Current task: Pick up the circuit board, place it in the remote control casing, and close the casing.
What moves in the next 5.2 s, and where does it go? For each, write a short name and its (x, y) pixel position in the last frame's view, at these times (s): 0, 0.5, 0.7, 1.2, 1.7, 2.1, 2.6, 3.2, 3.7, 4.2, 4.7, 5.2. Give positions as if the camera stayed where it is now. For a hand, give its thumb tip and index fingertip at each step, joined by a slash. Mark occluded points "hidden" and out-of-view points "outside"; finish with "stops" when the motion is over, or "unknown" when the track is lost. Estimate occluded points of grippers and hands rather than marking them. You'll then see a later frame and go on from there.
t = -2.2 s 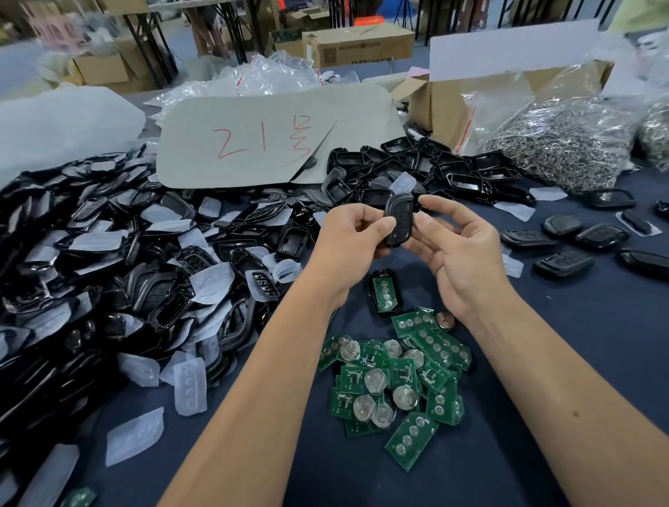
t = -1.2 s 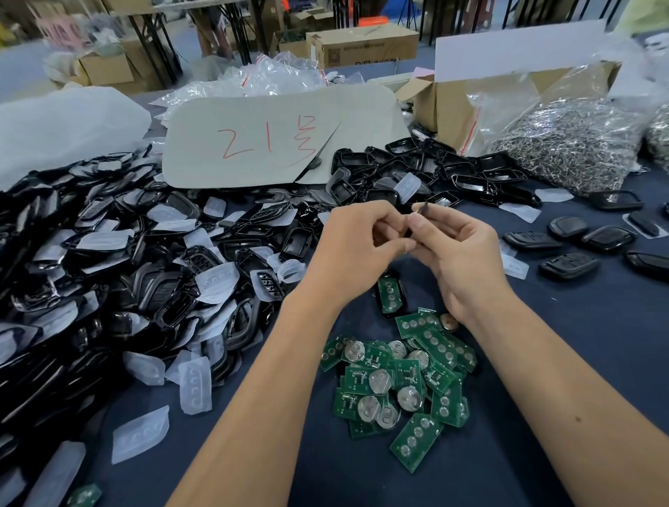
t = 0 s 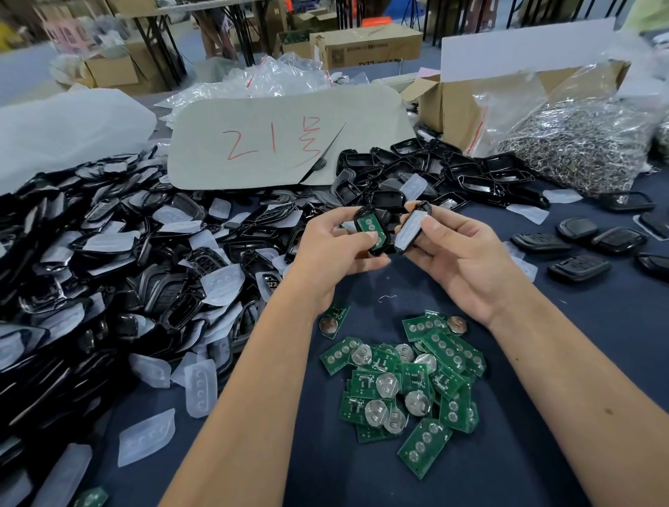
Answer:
black remote cover with button pad: (411, 229) (407, 230) (407, 231) (408, 224) (398, 227) (399, 234) (395, 235) (396, 239) (402, 245) (401, 231) stops
black remote casing with fitted circuit board: (371, 229) (376, 228) (381, 225) (397, 239) (391, 234) (394, 241) (394, 240) (394, 244) (400, 249) (399, 235) (397, 239) (393, 235)
left hand: (372, 239)/(361, 215) (379, 238)/(375, 224) (383, 235)/(374, 232) (397, 235)/(400, 233) (392, 249)/(393, 235) (390, 258)/(391, 241) (384, 251)/(382, 233) (379, 255)/(377, 242) (383, 264)/(383, 235) (383, 259)/(377, 237) (386, 242)/(391, 233) (395, 261)/(393, 236)
right hand: (425, 221)/(407, 207) (421, 225)/(407, 210) (419, 226)/(407, 211) (412, 225)/(411, 212) (407, 215)/(405, 216) (406, 229)/(400, 217) (410, 232)/(407, 223) (393, 248)/(393, 233) (386, 262)/(388, 240) (388, 249)/(389, 223) (409, 231)/(395, 213) (407, 231)/(396, 211)

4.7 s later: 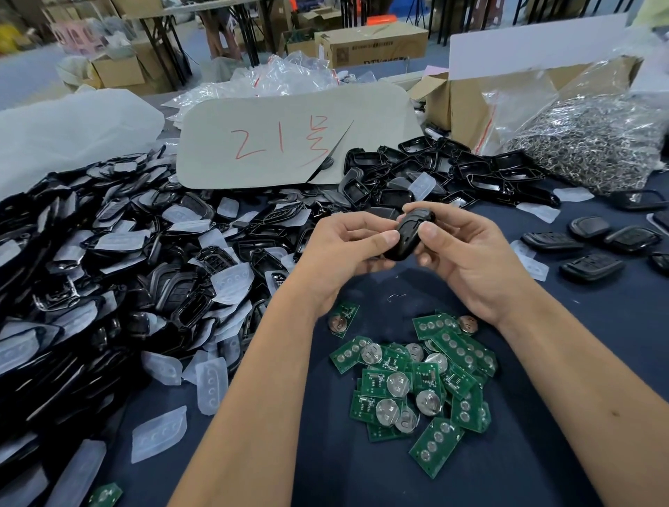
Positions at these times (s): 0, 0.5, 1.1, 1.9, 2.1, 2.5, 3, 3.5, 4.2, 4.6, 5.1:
black remote cover with button pad: (409, 232) (407, 232) (390, 229) (410, 222) (403, 225) (414, 234) (432, 224) (415, 225) (435, 221) (436, 216) (418, 232)
black remote casing with fitted circuit board: (408, 238) (404, 234) (389, 234) (405, 224) (399, 226) (403, 234) (394, 267) (391, 274) (391, 274) (388, 266) (382, 239)
left hand: (396, 241)/(402, 232) (405, 260)/(404, 235) (397, 249)/(380, 234) (417, 263)/(398, 233) (414, 267)/(398, 222) (407, 259)/(400, 232) (391, 252)/(388, 252) (388, 205)/(404, 225) (387, 231)/(375, 250) (395, 247)/(377, 241) (378, 249)/(369, 229)
right hand: (421, 230)/(405, 212) (418, 230)/(406, 210) (403, 233)/(408, 213) (394, 231)/(406, 237) (396, 234)/(402, 243) (411, 227)/(405, 238) (440, 206)/(417, 224) (402, 229)/(411, 226) (444, 208)/(423, 212) (446, 213)/(432, 205) (422, 225)/(411, 220)

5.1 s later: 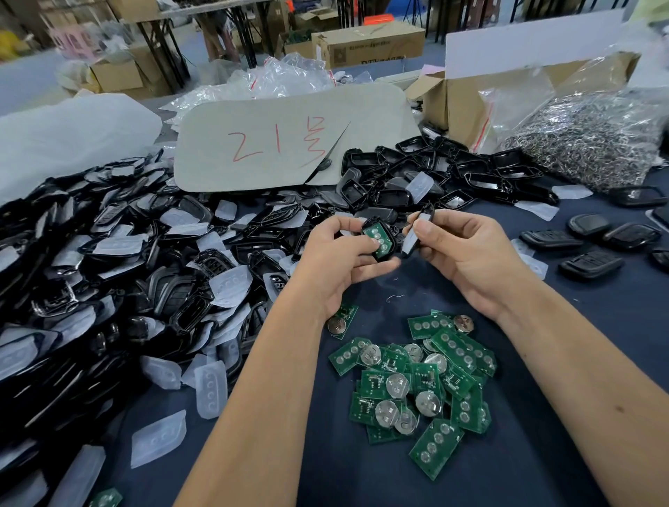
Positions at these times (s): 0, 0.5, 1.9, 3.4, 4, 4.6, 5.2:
black remote cover with button pad: (416, 232) (409, 235) (400, 235) (405, 242) (388, 231) (392, 233) (519, 202)
black remote casing with fitted circuit board: (379, 239) (380, 238) (397, 240) (404, 246) (388, 237) (392, 238) (519, 206)
left hand: (376, 250)/(367, 229) (378, 248)/(367, 235) (394, 258)/(399, 234) (390, 260)/(392, 234) (406, 253)/(390, 236) (406, 254)/(394, 235) (392, 217)/(396, 220)
right hand: (420, 225)/(408, 220) (409, 226)/(403, 225) (410, 208)/(408, 224) (393, 256)/(395, 238) (410, 219)/(405, 247) (409, 218)/(416, 249) (501, 215)/(498, 208)

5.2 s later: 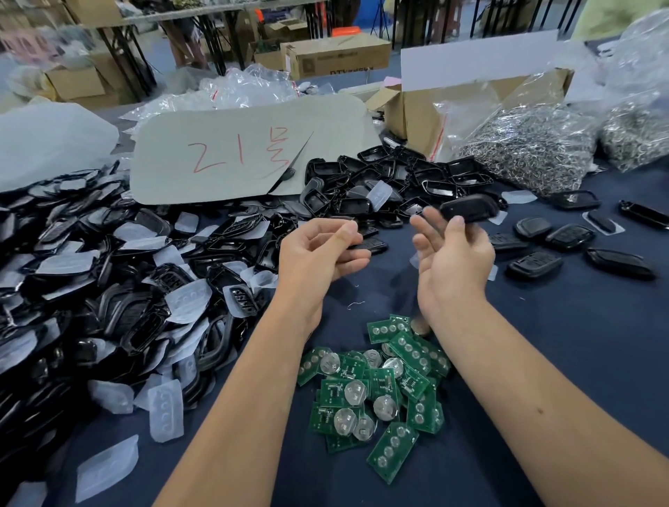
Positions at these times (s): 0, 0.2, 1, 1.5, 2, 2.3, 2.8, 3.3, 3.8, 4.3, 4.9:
black remote cover with button pad: (469, 208) (507, 196) (525, 203) stops
black remote casing with fitted circuit board: (469, 212) (507, 199) (525, 206) stops
green circuit board: (308, 332) (308, 332) (308, 332) (308, 332) (308, 332) (308, 332) (308, 332) (308, 332) (314, 299) (368, 240) (365, 223)
black remote casing half: hidden hidden hidden hidden hidden hidden hidden (304, 232) (290, 223) (319, 235) (325, 245)
black remote cover with button pad: hidden hidden (324, 246) (319, 244) (332, 248) (338, 256) stops
translucent silicone button pad: hidden hidden hidden (368, 249) (378, 248) (442, 250) stops
left hand: (350, 226)/(354, 229) (344, 230)/(344, 230) (325, 255)/(327, 237) (301, 249)/(313, 238) (324, 254)/(329, 248) (353, 244)/(337, 256) (319, 219)/(322, 241) (294, 220)/(300, 223) (290, 241)/(294, 193) (316, 220)/(322, 220) (309, 218)/(321, 217)
right hand: (453, 220)/(451, 214) (432, 218)/(453, 203) (362, 259)/(359, 239) (386, 233)/(374, 234) (383, 245)/(382, 236) (392, 232)/(397, 222) (384, 210)/(376, 204) (318, 283)/(318, 247) (309, 303)/(298, 288) (361, 233)/(360, 226) (369, 238)/(360, 204)

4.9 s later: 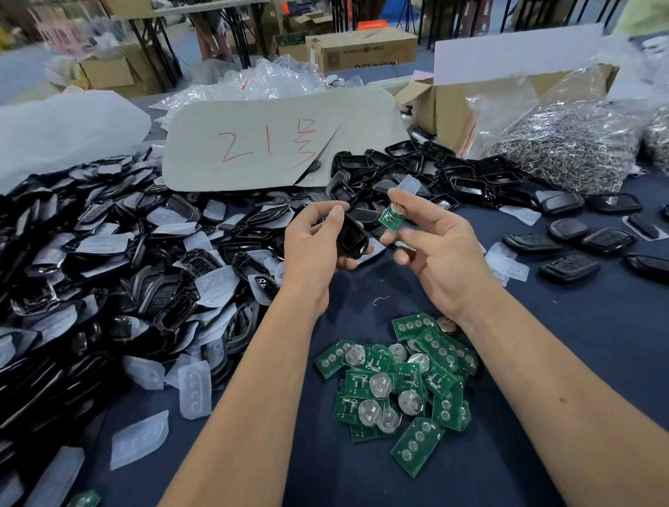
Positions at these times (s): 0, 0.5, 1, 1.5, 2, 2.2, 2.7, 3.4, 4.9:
green circuit board: (392, 217) (402, 207) (396, 218) (383, 231) (377, 232) (373, 234) (370, 233) (335, 210) (363, 267)
black remote casing half: (351, 237) (357, 223) (365, 228) (371, 235) (372, 230) (375, 229) (373, 228) (334, 209) (363, 271)
black remote cover with button pad: (370, 251) (370, 251) (370, 251) (370, 251) (370, 251) (370, 251) (370, 251) (370, 251) (390, 208)
left hand: (337, 210)/(349, 209) (356, 228)/(353, 209) (352, 227)/(358, 220) (356, 231)/(374, 221) (372, 239)/(371, 224) (369, 240)/(370, 226) (363, 239)/(368, 222) (336, 208)/(336, 207) (366, 224)/(370, 228)
right hand: (397, 232)/(389, 198) (402, 214)/(387, 196) (404, 215)/(405, 208) (391, 221)/(399, 226) (381, 225)/(397, 231) (378, 227)/(405, 226) (376, 228)/(381, 233) (377, 235)/(376, 226) (401, 214)/(403, 202)

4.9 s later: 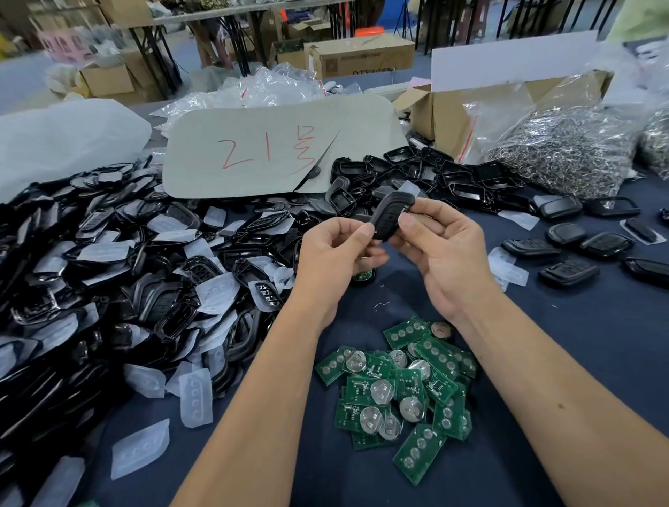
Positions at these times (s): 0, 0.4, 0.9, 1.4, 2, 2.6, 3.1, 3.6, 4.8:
green circuit board: (363, 275) (363, 275) (363, 275) hidden hidden (347, 234) (352, 236) (354, 235) hidden
black remote casing half: (363, 278) (363, 278) (363, 278) (365, 278) (368, 277) (348, 234) (353, 237) (354, 236) (374, 240)
black remote cover with button pad: (390, 214) (384, 221) (381, 223) (396, 214) (383, 232) (381, 233) stops
left hand: (366, 230)/(370, 234) (369, 236)/(371, 232) (371, 234)/(378, 235) (382, 239)/(385, 237) (369, 257)/(364, 253) (347, 234)/(343, 240) (355, 237)/(347, 240) (357, 238)/(348, 241) (371, 251)/(377, 241)
right hand: (400, 220)/(402, 208) (398, 224)/(398, 207) (398, 218)/(406, 200) (381, 220)/(395, 207) (391, 221)/(379, 216) (392, 225)/(380, 207) (397, 221)/(383, 211) (387, 226)/(384, 214) (392, 213)/(382, 204)

